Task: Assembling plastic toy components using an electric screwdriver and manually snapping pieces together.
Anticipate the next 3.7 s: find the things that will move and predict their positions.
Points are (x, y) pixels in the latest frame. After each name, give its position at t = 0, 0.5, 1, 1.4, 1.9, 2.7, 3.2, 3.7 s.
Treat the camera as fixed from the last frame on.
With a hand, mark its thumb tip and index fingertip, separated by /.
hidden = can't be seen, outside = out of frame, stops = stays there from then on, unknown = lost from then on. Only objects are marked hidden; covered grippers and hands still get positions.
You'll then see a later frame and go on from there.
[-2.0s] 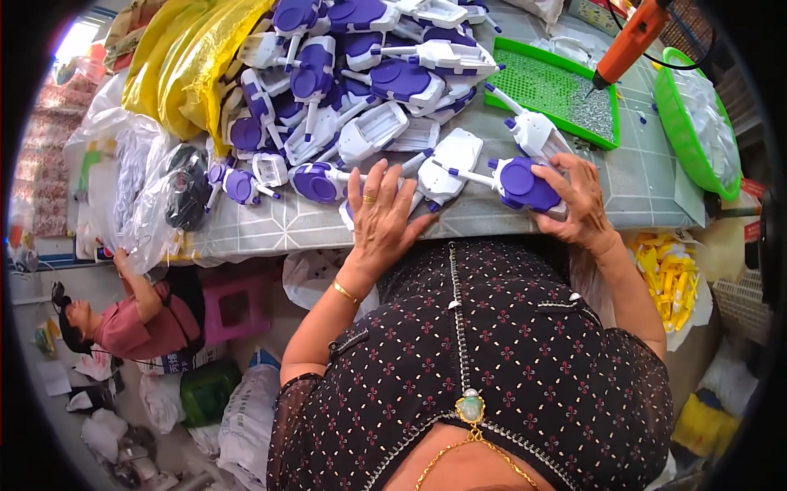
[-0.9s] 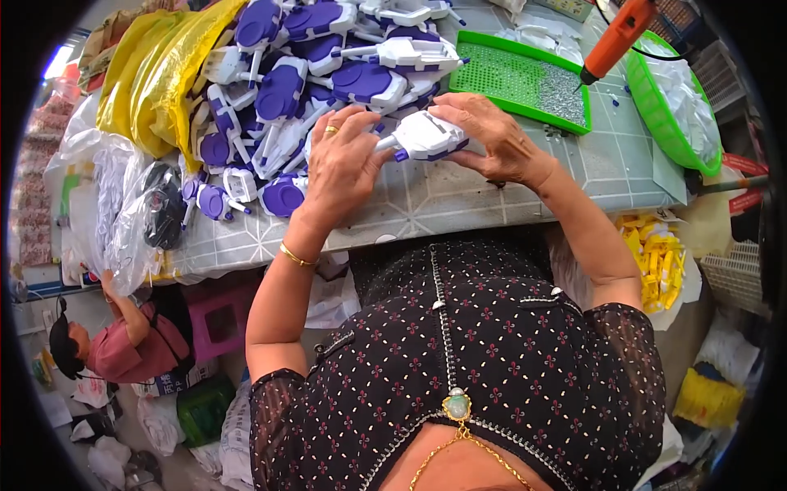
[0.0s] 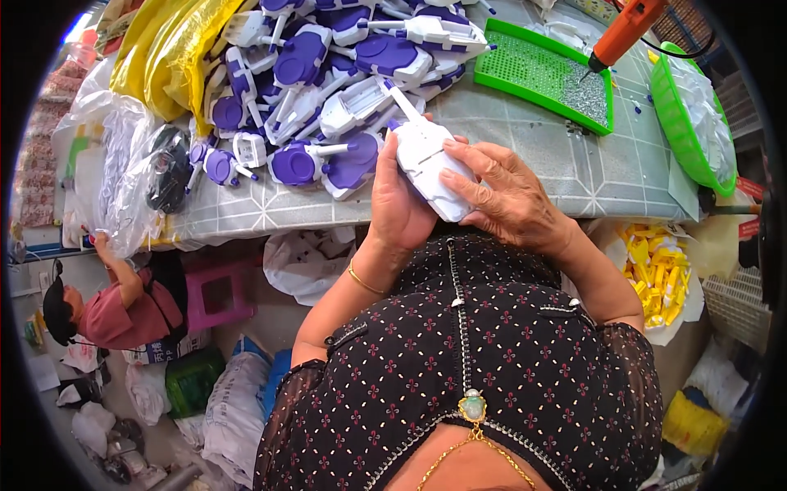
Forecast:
orange electric screwdriver: (627, 29) (627, 29) (646, 45) (624, 39) (630, 57) (595, 98) (596, 114) (693, 108)
purple and white toy walkie-talkie: (434, 168) (440, 165) (460, 160) (473, 168) (462, 166) stops
left hand: (383, 133)/(434, 116) (427, 154)/(445, 137) (464, 150)/(460, 134) (479, 167)/(460, 141) (459, 173)/(458, 156) (469, 184)/(466, 183) (443, 169)/(464, 186) (547, 84)/(519, 93)
right hand: (463, 220)/(445, 172) (478, 207)/(475, 171) (629, 37)/(640, 31) (589, 24)/(598, 27) (594, 45)/(598, 41) (593, 86)/(576, 74) (603, 100)/(585, 81) (663, 78)/(670, 74)

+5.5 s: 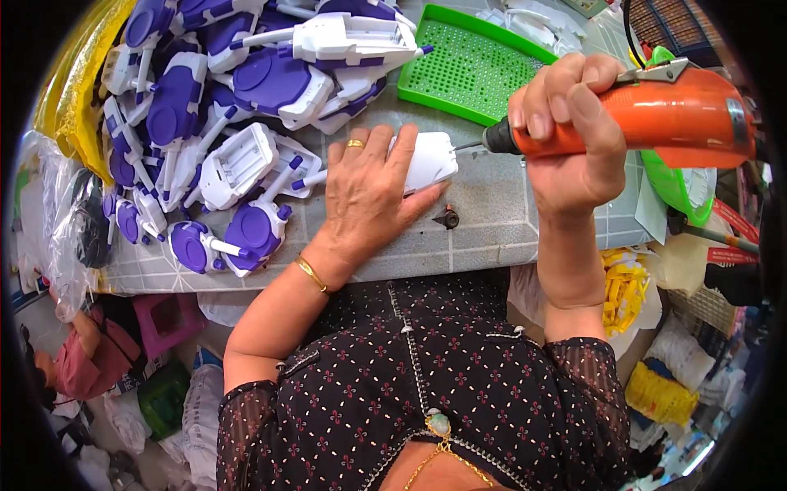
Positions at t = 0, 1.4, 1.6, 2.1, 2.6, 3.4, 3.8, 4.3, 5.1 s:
orange electric screwdriver: (633, 117) (608, 128) (612, 126) (617, 122) (617, 110) (610, 111) (615, 115) (618, 119) (604, 109)
left hand: (434, 186)/(414, 133) (433, 188)/(418, 131) (425, 182)/(446, 148) (428, 182)/(441, 148) (426, 183)/(439, 148) (422, 180)/(444, 152) (425, 179)/(443, 151) (424, 178)/(440, 151) (420, 184)/(415, 125)
right hand: (577, 97)/(591, 78) (524, 115)/(548, 97) (514, 112)/(543, 98) (514, 111)/(539, 92) (539, 102)/(556, 83) (527, 104)/(547, 85) (546, 106)/(564, 87) (540, 111)/(560, 89) (513, 95)/(536, 96)

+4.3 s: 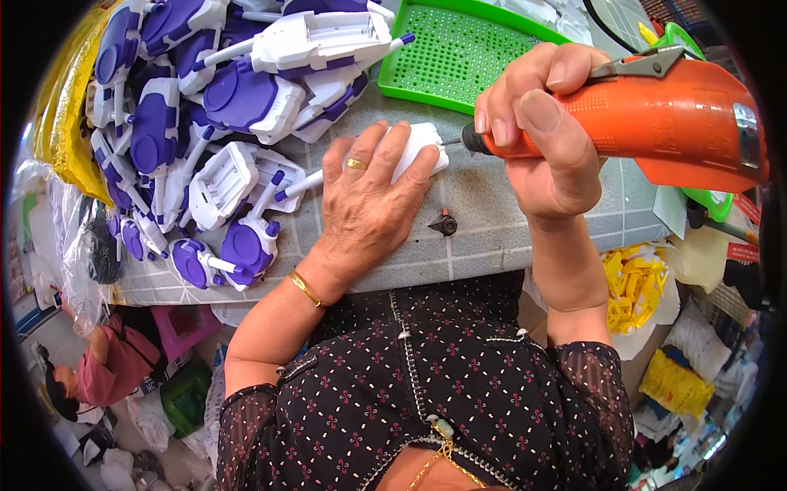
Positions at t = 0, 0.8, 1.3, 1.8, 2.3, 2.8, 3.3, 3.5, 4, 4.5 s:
orange electric screwdriver: (639, 120) (621, 105) (615, 117) (613, 111) (615, 103) (575, 75) (611, 55) (677, 40) stops
purple and white toy walkie-talkie: (391, 155) (392, 159) (393, 159) (392, 158) (393, 159) (388, 161) (315, 252) (193, 343) hidden hidden
purple and white toy walkie-talkie: (246, 250) (246, 250) (246, 250) (246, 250) (246, 250) (246, 250) (246, 250) (246, 250) (260, 245) (320, 290)
left hand: (417, 181)/(431, 152) (414, 187)/(402, 125) (415, 183)/(403, 127) (415, 186)/(403, 127) (417, 184)/(406, 125) (420, 187)/(402, 126) (358, 282)/(285, 218) (196, 344)/(188, 314) (259, 288)/(253, 286) (281, 297)/(317, 251)
right hand: (537, 109)/(562, 78) (500, 89)/(532, 87) (536, 96)/(558, 87) (541, 92)/(558, 80) (490, 94)/(529, 94) (448, 97)/(481, 83) (604, 27)/(606, 23) (608, 98)/(636, 75) (304, 245)/(252, 228) (363, 289)/(320, 259)

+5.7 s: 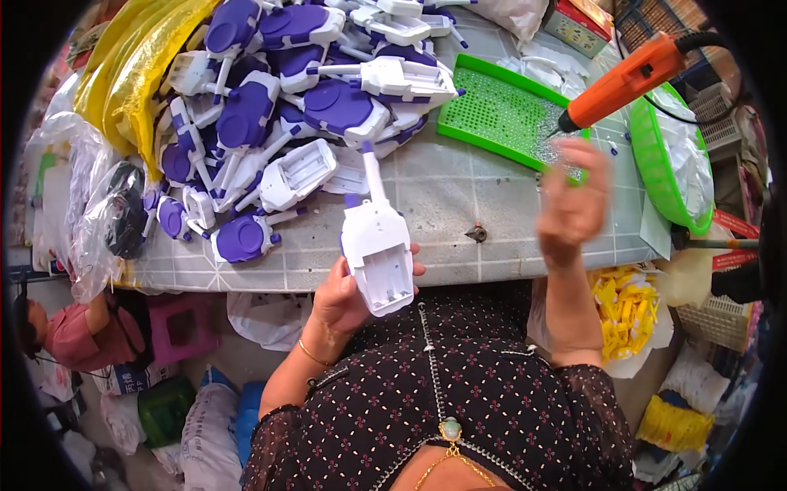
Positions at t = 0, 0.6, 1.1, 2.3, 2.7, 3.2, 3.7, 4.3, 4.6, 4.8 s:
orange electric screwdriver: (621, 83) (621, 83) (621, 83) (621, 83) (621, 83) (621, 83) (621, 83) (621, 83) (621, 83) (658, 90)
purple and white toy walkie-talkie: (378, 255) (338, 257) (338, 250) (402, 227) (381, 224) (387, 232) (400, 233) (409, 233) (412, 229) (415, 227)
white plastic battery cover: hidden hidden hidden (438, 219) (436, 227) (410, 241) (413, 254) (426, 231) (433, 224) (437, 222)
left hand: (352, 276)/(396, 222) (313, 282)/(351, 232) (311, 266)/(347, 225) (400, 256)/(396, 195) (398, 260)/(376, 193) (397, 263)/(392, 196) (402, 264)/(404, 205) (426, 266)/(416, 212) (423, 258)/(419, 210) (424, 256)/(420, 207)
right hand: (544, 158)/(557, 148) (536, 221)/(530, 215) (690, 150)/(694, 149) (472, 219)/(476, 194) (465, 233)/(460, 212) (434, 255)/(444, 216) (430, 286)/(417, 237) (451, 247)/(433, 222) (615, 162)/(644, 159) (619, 97)/(637, 94)

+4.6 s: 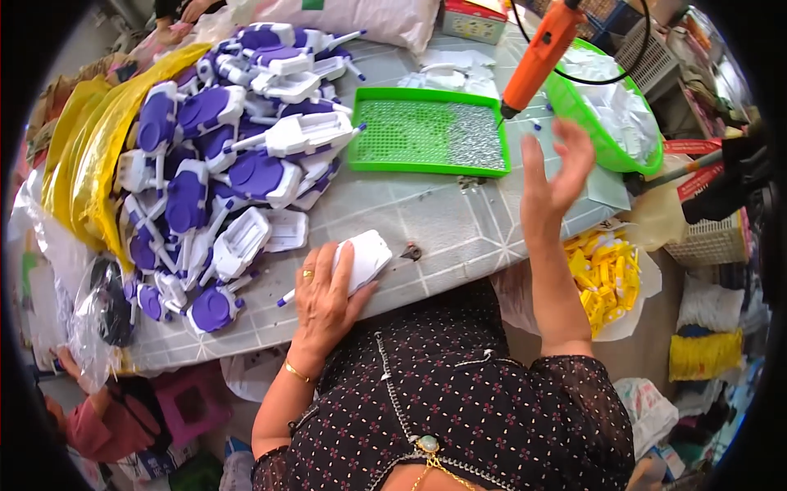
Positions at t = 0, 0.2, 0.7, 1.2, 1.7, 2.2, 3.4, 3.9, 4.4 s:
orange electric screwdriver: (539, 59) (546, 50) (470, 60) (468, 61) (492, 72) (463, 156) (479, 164) (485, 166) (487, 170)
right hand: (520, 140)/(550, 125) (507, 74)/(528, 63) (416, 72)/(423, 69) (411, 75)/(416, 77) (433, 74)/(438, 68) (390, 176)/(383, 156) (381, 184)/(383, 165) (378, 184)/(382, 168) (356, 196)/(371, 181)

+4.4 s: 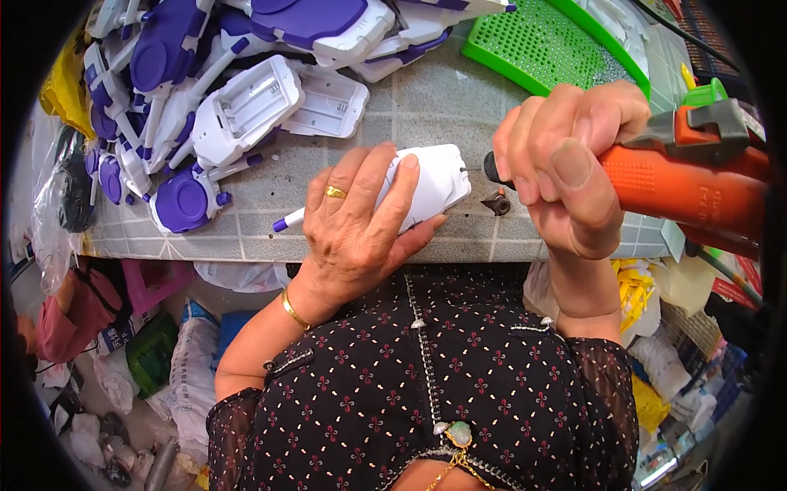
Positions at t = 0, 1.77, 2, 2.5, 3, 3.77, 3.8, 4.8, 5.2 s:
orange electric screwdriver: (652, 182) hidden (721, 90) stops
purple and white toy walkie-talkie: (326, 103) (326, 103) (326, 103) (326, 103) (322, 123) (422, 181) (424, 180) (412, 193) (435, 210)
white plastic battery cover: hidden hidden hidden hidden hidden hidden hidden (687, 163) (453, 241)
white plastic sack: (240, 276) (258, 237) (263, 241) (263, 253) (266, 260) (239, 320) stops
left hand: (428, 217)/(412, 159) (295, 281)/(271, 250) (291, 264)/(282, 246) (282, 269)/(280, 260) (296, 260)/(291, 248) (384, 169)/(411, 131) (386, 167)/(411, 129) (377, 196)/(423, 146) (402, 196)/(432, 151)
right hand: (549, 143)/(580, 129) (357, 116)/(337, 89) (351, 114)/(328, 89) (351, 107)/(329, 82) (348, 138)/(325, 113) (451, 261)/(468, 238) (462, 260)/(480, 234) (691, 168)/(697, 160) (488, 257)/(489, 253)

